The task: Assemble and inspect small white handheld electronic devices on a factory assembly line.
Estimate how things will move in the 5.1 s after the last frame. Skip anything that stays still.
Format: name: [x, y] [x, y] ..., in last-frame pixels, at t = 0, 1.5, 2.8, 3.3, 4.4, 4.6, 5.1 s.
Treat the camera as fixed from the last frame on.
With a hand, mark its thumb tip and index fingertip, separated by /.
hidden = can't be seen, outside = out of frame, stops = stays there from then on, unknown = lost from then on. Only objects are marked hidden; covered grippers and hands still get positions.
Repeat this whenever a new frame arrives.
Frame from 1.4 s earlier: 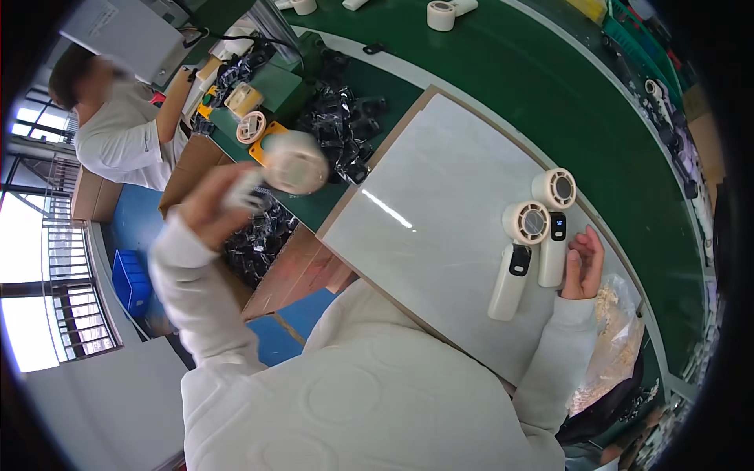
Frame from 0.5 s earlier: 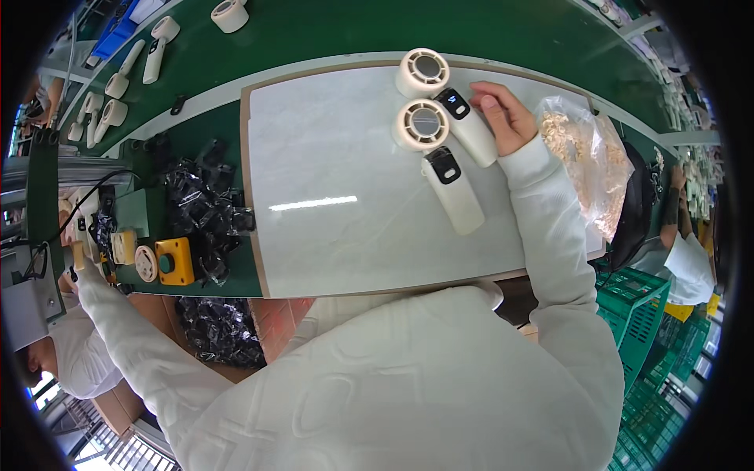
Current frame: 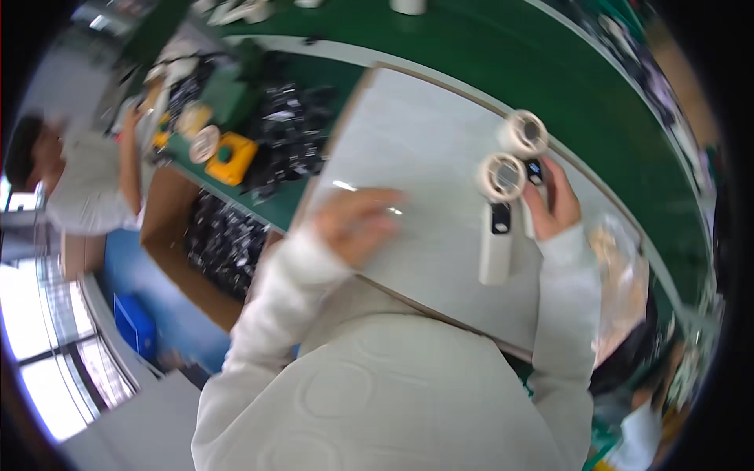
white handheld fan: [498, 217] [161, 111] hidden hidden hidden hidden hidden
white handheld fan: [531, 165] [544, 170] [161, 105] hidden hidden hidden hidden
white handheld fan: outside outside outside outside [181, 227] [125, 178] hidden
left hand: [386, 233]/[391, 204] [169, 99]/[163, 95] [151, 116]/[150, 115] [169, 157]/[162, 124] [187, 269]/[186, 224] [147, 206]/[138, 184] [150, 135]/[148, 126]
right hand: [525, 192]/[539, 162] [531, 181]/[552, 160] [348, 196]/[341, 172] [346, 201]/[338, 181] [356, 203]/[345, 192] [355, 200]/[343, 191] [355, 196]/[342, 192]

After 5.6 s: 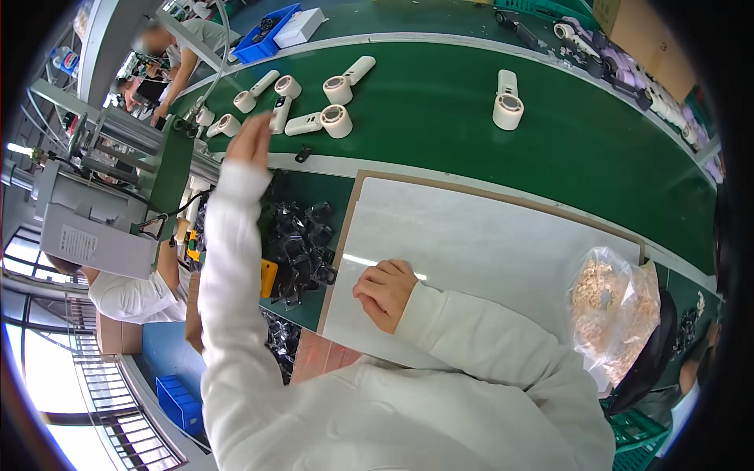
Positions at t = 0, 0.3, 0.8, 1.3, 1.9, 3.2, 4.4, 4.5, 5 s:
white handheld fan: [283, 102] [284, 99] [289, 241] [171, 249] hidden hidden hidden hidden hidden
white handheld fan: [508, 100] [508, 100] [508, 100] [508, 100] [508, 100] [523, 127] [446, 254] stops
left hand: [267, 131]/[275, 118] [291, 114]/[280, 108] [270, 279]/[265, 235] [178, 247]/[167, 237] [219, 290]/[213, 275] [484, 154]/[495, 126] [315, 156]/[316, 146] [312, 154]/[313, 145] [322, 156]/[329, 143]
right hand: [368, 296]/[362, 296] [369, 297]/[362, 297] [374, 293]/[367, 294] [369, 295]/[363, 297] [374, 291]/[368, 294] [592, 279]/[592, 275] [467, 232]/[463, 231] [466, 230]/[460, 229] [461, 242]/[457, 237]

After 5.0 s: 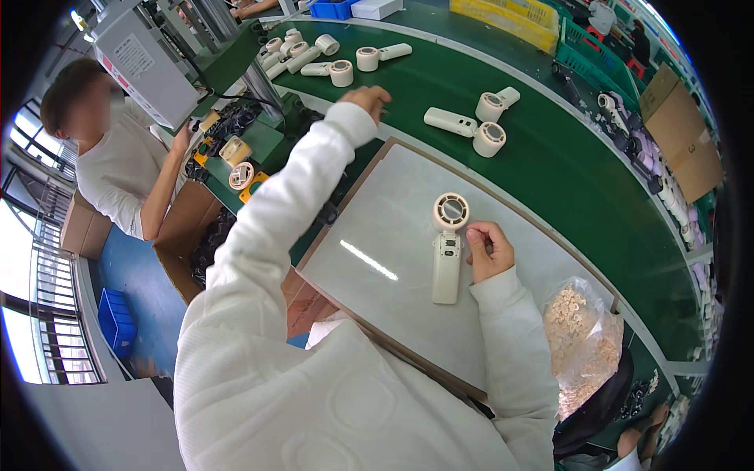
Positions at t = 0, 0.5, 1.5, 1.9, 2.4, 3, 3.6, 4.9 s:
white handheld fan: [448, 245] [448, 245] [448, 245] [448, 245] [475, 238] [509, 206] [537, 161] [553, 134]
white handheld fan: [468, 130] [468, 130] [468, 130] [468, 130] [468, 130] [468, 130] [468, 130] [520, 134]
white handheld fan: [496, 104] [496, 104] [496, 104] [496, 104] [496, 104] [496, 104] hidden [579, 146]
white handheld fan: [330, 72] [330, 72] [330, 72] [330, 72] [330, 72] [330, 72] [330, 72] [379, 100]
white handheld fan: [382, 55] [382, 55] [382, 55] [382, 55] [382, 55] [382, 55] [382, 55] [452, 98]
small black display cover: hidden [440, 214] [466, 220] [462, 227] [465, 223] hidden hidden hidden
left hand: [372, 112]/[382, 105] [429, 218]/[446, 205] [452, 225]/[470, 205] [447, 232]/[457, 213] [456, 235]/[460, 219] [469, 226]/[479, 200] [520, 163]/[528, 154] [437, 126]/[431, 101]
right hand: [474, 233]/[470, 228] [450, 247]/[450, 242] [472, 239]/[477, 236] [464, 247]/[466, 250] [478, 246]/[478, 227] [485, 235]/[493, 207] [525, 186]/[539, 161] [525, 155]/[546, 147]

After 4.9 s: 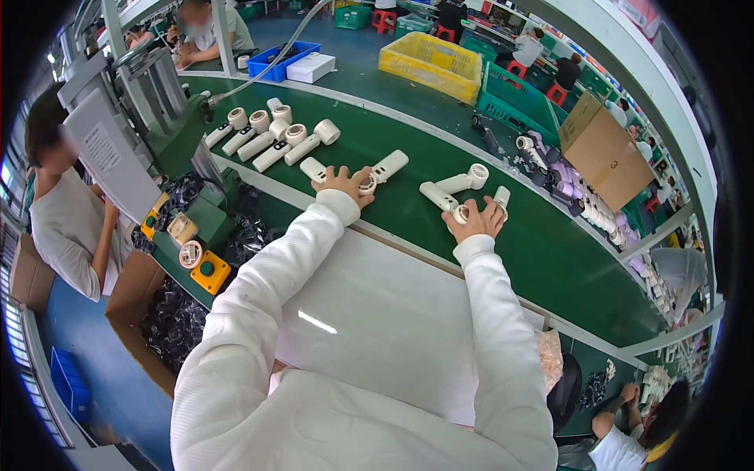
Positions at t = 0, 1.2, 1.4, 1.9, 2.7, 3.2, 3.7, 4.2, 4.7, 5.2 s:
white handheld fan: [462, 181] [462, 181] [462, 181] [462, 181] [472, 183] [485, 187] [490, 191] [501, 197] [508, 201] [521, 213]
white handheld fan: [445, 203] [452, 224] [448, 261] [431, 329] [418, 363] [401, 378] [397, 374] [401, 369] stops
white handheld fan: [500, 203] [492, 228] [490, 270] [482, 300] [464, 304] [440, 314] [437, 311] stops
white handheld fan: [316, 173] [336, 196] [342, 247] [416, 332] stops
white handheld fan: [383, 171] [385, 215] [380, 283] [410, 386] stops
left hand: [369, 197]/[363, 173] [392, 251]/[379, 216] [380, 316]/[375, 278] [375, 354]/[402, 327] [463, 189]/[458, 180] [469, 210]/[474, 188] [479, 214]/[484, 192] [485, 218]/[490, 197] [493, 221]/[499, 199] [433, 242]/[437, 222]
right hand: [450, 215]/[469, 205] [467, 250]/[486, 245] [468, 291]/[486, 284] [457, 350]/[473, 331] [442, 365]/[461, 340] [425, 380]/[443, 353] [424, 376]/[441, 349] stops

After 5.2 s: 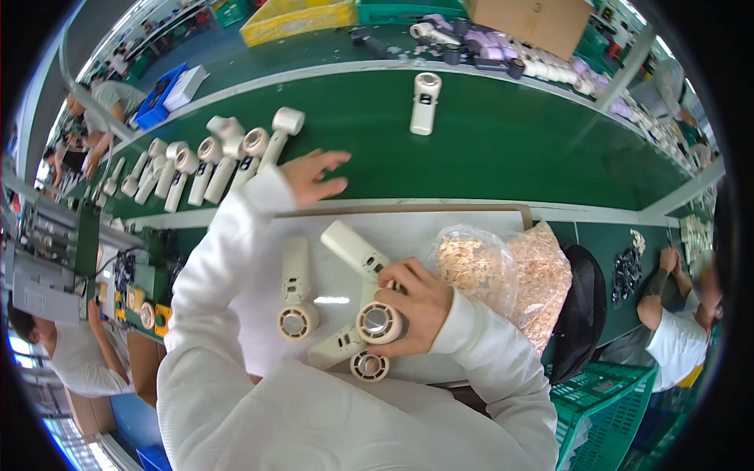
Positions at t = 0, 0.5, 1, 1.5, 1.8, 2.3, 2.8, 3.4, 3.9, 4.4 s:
white handheld fan: [345, 341] [338, 319] [283, 324] [307, 327] [310, 317] stops
white handheld fan: [363, 258] [362, 227] [277, 244] [294, 242] [308, 222] stops
white handheld fan: [296, 292] [305, 282] [328, 291] stops
white handheld fan: [225, 127] [225, 127] [225, 127] [225, 127] [225, 127] [283, 110] [268, 294] [275, 303] stops
white handheld fan: [279, 137] [279, 137] [279, 137] [279, 137] [279, 137] [279, 137] [301, 137] [321, 127] [339, 109] [353, 97]
white handheld fan: [249, 158] [249, 158] [249, 158] [249, 158] [249, 158] [249, 158] [249, 158] [295, 155] [314, 133] [328, 119]
white handheld fan: [224, 168] [224, 168] [224, 168] [224, 168] [224, 168] [224, 168] [224, 168] [224, 168] [297, 125] [306, 114]
white handheld fan: [204, 168] [204, 168] [204, 168] [204, 168] [204, 168] [204, 168] [204, 168] [271, 153] [273, 139] [281, 125]
left hand: [339, 187]/[342, 163] [329, 332]/[322, 290] [269, 375]/[278, 343] [249, 187]/[248, 158] [274, 104]/[269, 91] [269, 102]/[260, 104] [247, 331]/[248, 313] [276, 182]/[264, 166] [285, 152]/[271, 137] [307, 141]/[297, 139]
right hand: [376, 342]/[383, 302] [377, 327]/[377, 281] [307, 310]/[297, 273] [333, 300]/[308, 275] [292, 364]/[266, 329] [300, 337]/[292, 313] [308, 161]/[315, 156] [302, 169]/[328, 146] [311, 157]/[341, 133] [325, 129]/[349, 121]

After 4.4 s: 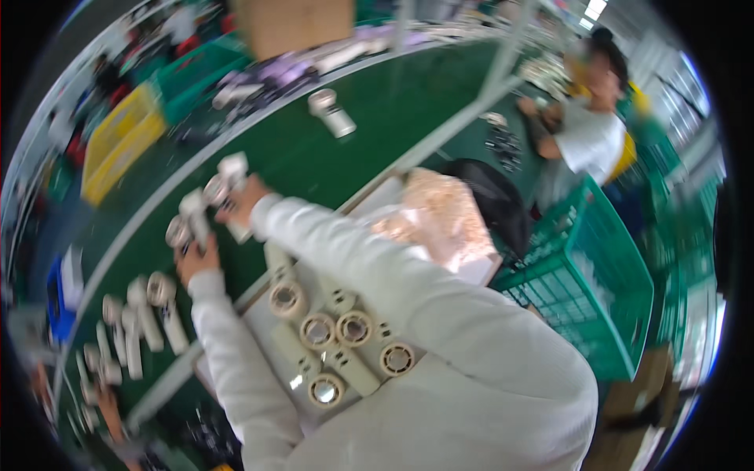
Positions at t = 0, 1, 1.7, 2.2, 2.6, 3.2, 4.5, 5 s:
white handheld fan: [283, 285] [283, 285] [216, 375] [269, 396] stops
white handheld fan: [236, 172] [255, 207] stops
white handheld fan: [225, 204] [248, 233] stops
white handheld fan: [197, 214] [216, 247] stops
white handheld fan: [180, 239] [207, 278] stops
small black display cover: hidden hidden hidden hidden hidden hidden [207, 436] [225, 422]
left hand: [216, 235]/[204, 240] [274, 240]/[269, 211] [192, 384]/[187, 367] [230, 397]/[218, 375] [211, 399]/[198, 388] [200, 404]/[188, 392] [214, 434]/[199, 420] [233, 420]/[209, 418]
right hand: [224, 215]/[236, 197] [411, 244]/[411, 240] [399, 224]/[400, 222] [385, 216]/[381, 218] [250, 338]/[244, 343] [242, 384]/[237, 387] [253, 398]/[251, 397] [227, 412]/[229, 411]

